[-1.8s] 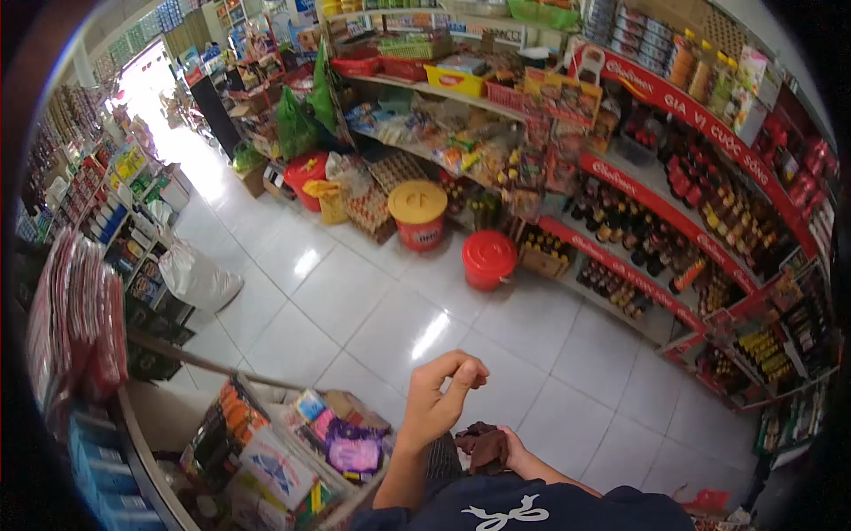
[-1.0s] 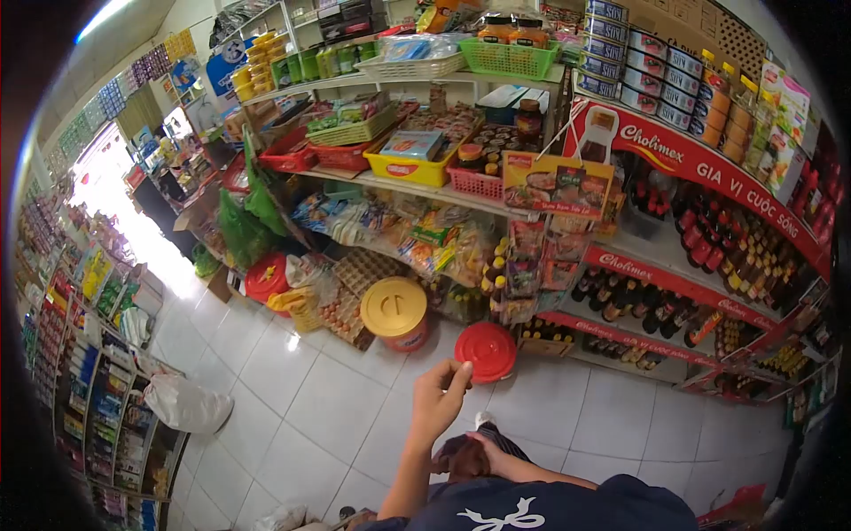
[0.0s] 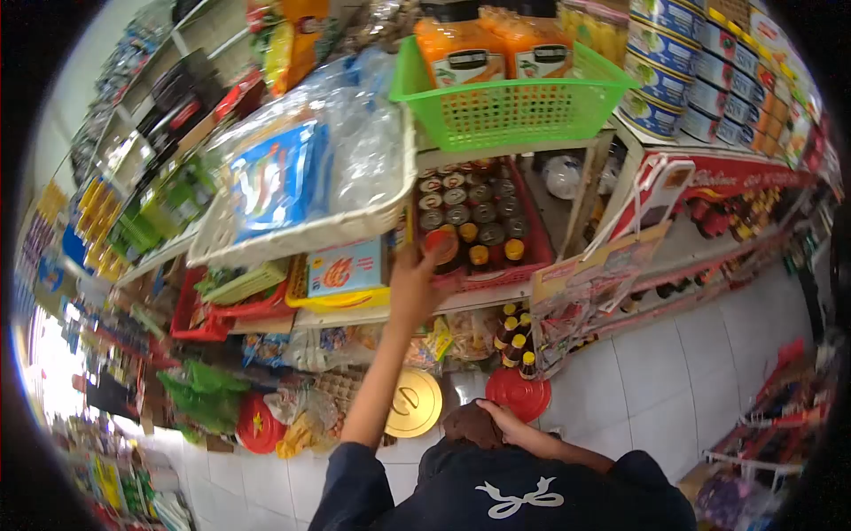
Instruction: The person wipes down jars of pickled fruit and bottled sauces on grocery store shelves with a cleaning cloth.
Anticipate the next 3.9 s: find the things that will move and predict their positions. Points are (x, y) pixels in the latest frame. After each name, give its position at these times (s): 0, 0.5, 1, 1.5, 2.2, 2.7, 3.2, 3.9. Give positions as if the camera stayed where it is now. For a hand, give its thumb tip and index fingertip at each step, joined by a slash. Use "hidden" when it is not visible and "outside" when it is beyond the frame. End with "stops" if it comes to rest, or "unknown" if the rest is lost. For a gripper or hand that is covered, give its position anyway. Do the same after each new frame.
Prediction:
brown cleaning cloth: (471, 426) (539, 427) (569, 352) (505, 353) (577, 381) (509, 345) (477, 410) (490, 401)
sauce jar with red and yellow lid: (443, 248) (440, 245) (498, 390) (512, 416) (488, 421) (491, 409) (467, 364) (433, 258)
left hand: (456, 279)/(443, 243) (436, 233)/(427, 209) (475, 342)/(498, 342) (485, 358)/(506, 357) (488, 379)/(510, 384) (470, 370)/(491, 372) (437, 343)/(439, 326) (433, 250)/(430, 228)
right hand: (481, 404)/(472, 409) (560, 411)/(537, 407) (608, 374)/(590, 347) (528, 381)/(521, 355) (626, 353)/(600, 355) (523, 355)/(511, 341) (522, 370)/(496, 358) (511, 380)/(494, 377)

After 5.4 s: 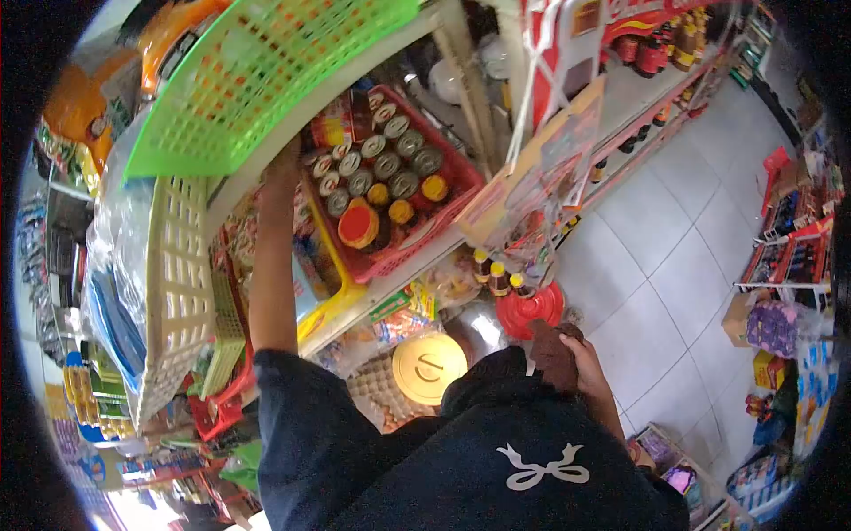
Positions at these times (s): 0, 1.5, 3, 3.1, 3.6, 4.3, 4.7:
brown cleaning cloth: (555, 356) (593, 339) (585, 348) (553, 363) (520, 323) (584, 314) (602, 357)
sauce jar with red and yellow lid: (335, 122) (521, 391) (515, 403) (514, 399) (517, 368) (530, 346) (527, 413)
left hand: (293, 110)/(307, 109) (525, 385)/(529, 368) (498, 367)/(517, 373) (491, 362)/(513, 372) (467, 345)/(497, 338) (494, 310)/(531, 315) (484, 328)/(524, 324)
right hand: (565, 336)/(556, 333) (671, 354)/(618, 308) (650, 341)/(612, 322) (591, 377)/(557, 351) (525, 314)/(518, 304) (587, 388)/(594, 314) (645, 448)/(647, 354)

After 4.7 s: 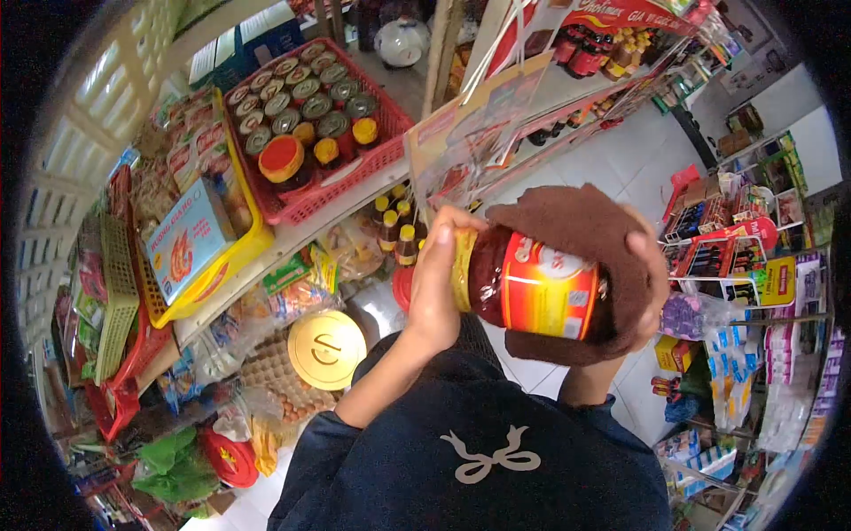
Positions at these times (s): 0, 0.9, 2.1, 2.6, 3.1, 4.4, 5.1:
brown cleaning cloth: (585, 239) (525, 319) (521, 295) (489, 334) (475, 340) (522, 341) (556, 338)
sauce jar with red and yellow lid: (535, 285) (483, 246) (464, 256) (461, 258) (437, 249) (536, 271) (605, 260)
left hand: (446, 228)/(481, 234) (437, 259)/(456, 241) (392, 228)/(414, 222) (467, 307)/(413, 194) (459, 287)/(427, 237) (563, 337)/(523, 253) (614, 302)/(601, 242)
right hand: (651, 320)/(625, 235) (536, 265)/(523, 237) (544, 283)/(531, 205) (509, 269)/(474, 244) (451, 316)/(449, 283) (484, 324)/(475, 295) (521, 313)/(514, 288)

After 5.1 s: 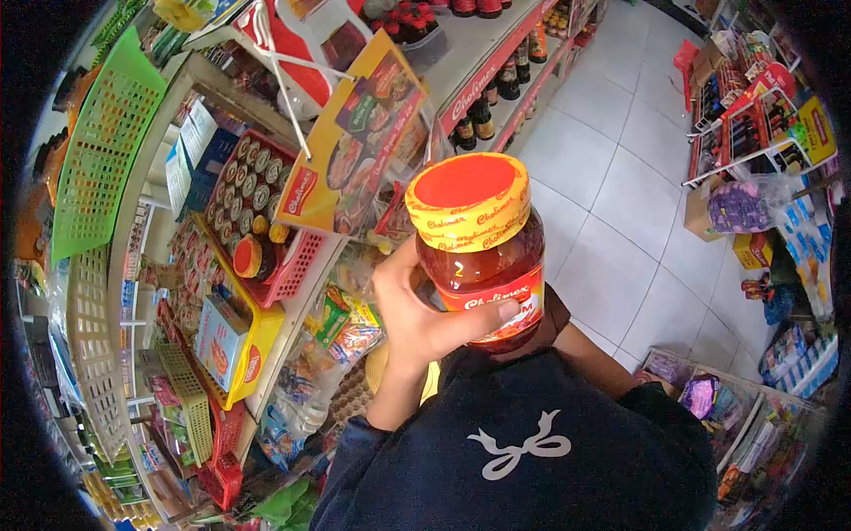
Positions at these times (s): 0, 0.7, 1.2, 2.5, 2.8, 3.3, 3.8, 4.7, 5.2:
brown cleaning cloth: (548, 323) (504, 310) (499, 301) (509, 308) (512, 307) (509, 309) (509, 307) (483, 306) (468, 312)
sauce jar with red and yellow lid: (480, 252) (232, 299) (236, 172) (233, 166) (243, 162) stops
light blue shrimp cracker box: (221, 341) (221, 341) (221, 341) (221, 341) (221, 341) (221, 341) (221, 341) (197, 345) (262, 388)
left hand: (506, 304)/(477, 227) (245, 268)/(223, 280) (256, 159)/(225, 176) (252, 173)/(225, 197) (268, 167)/(248, 181) (264, 166)/(243, 181) (261, 165)/(236, 182) (211, 355)/(208, 359) (242, 445)/(247, 423)
right hand: (492, 311)/(482, 283) (476, 296)/(467, 292) (470, 309)/(463, 287) (492, 327)/(482, 300) (492, 320)/(485, 299) (492, 318)/(484, 300) (490, 313)/(480, 295) (465, 315)/(456, 306) (440, 326)/(421, 291)

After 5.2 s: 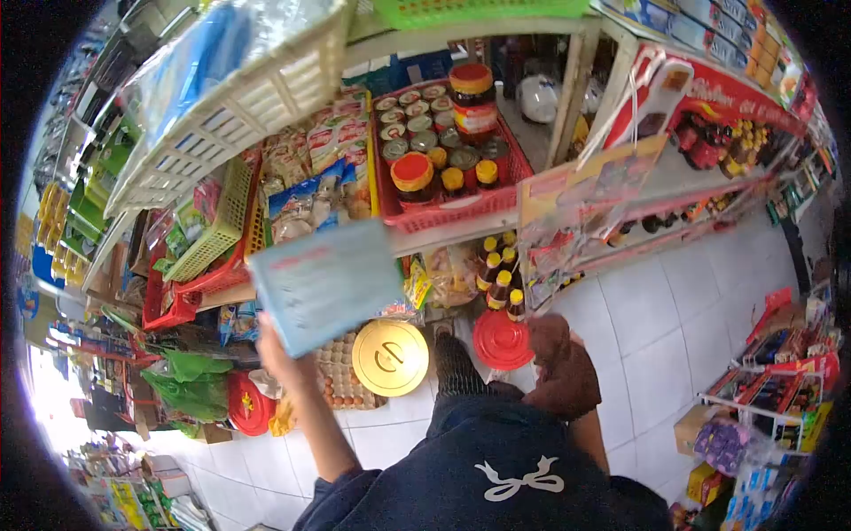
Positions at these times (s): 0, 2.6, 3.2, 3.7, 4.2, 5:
brown cleaning cloth: (561, 369) (503, 371) (513, 373) (528, 348) (596, 402) (516, 330)
light blue shrimp cracker box: (327, 285) hidden hidden (491, 355) (577, 365) (510, 347)
right hand: (531, 364)/(541, 328) (495, 400)/(506, 391) (505, 407)/(517, 397) (507, 397)/(535, 347) (598, 387)/(604, 357) (518, 366)/(520, 343)

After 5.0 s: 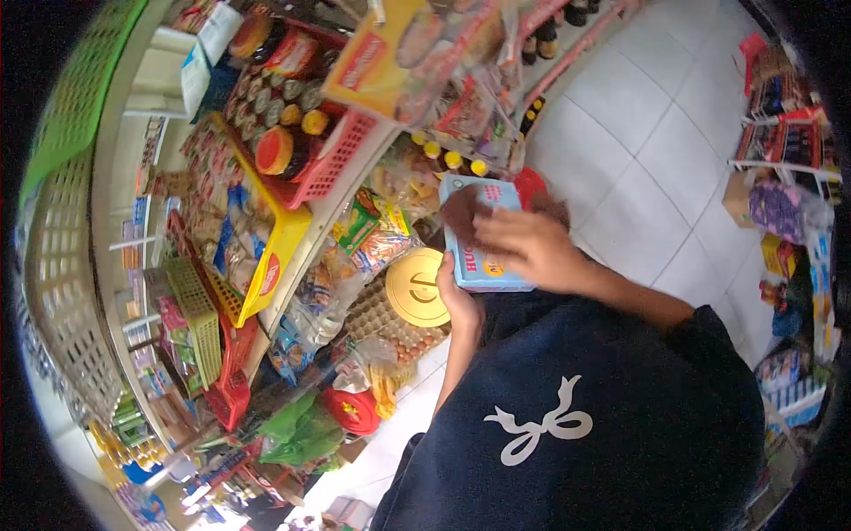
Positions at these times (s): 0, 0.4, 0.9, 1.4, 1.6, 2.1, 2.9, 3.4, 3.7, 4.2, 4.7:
brown cleaning cloth: (472, 219) (400, 195) (336, 367) (394, 351) (415, 347) (378, 355) (264, 282) (401, 372) (426, 357) (436, 338) (459, 306)
light blue shrimp cracker box: (484, 236) (443, 252) (334, 268) (335, 293) (361, 286) (351, 344) (234, 256) stops
left hand: (444, 257)/(460, 234) (387, 289)/(407, 266) (339, 342)/(339, 315) (306, 371)/(301, 339) (310, 375)/(301, 341) (273, 400)/(297, 370) (275, 438)/(262, 425) (90, 361)/(75, 382) (90, 393)/(90, 412) (109, 393)/(111, 410) (115, 414)/(115, 419)
right hand: (499, 256)/(487, 230) (405, 213)/(381, 191) (352, 356)/(321, 346) (352, 307)/(351, 296) (377, 296)/(376, 282) (327, 330)/(325, 301) (275, 308)/(273, 281) (402, 380)/(410, 373) (423, 358)/(428, 357) (426, 318)/(425, 324) (449, 281)/(444, 293)

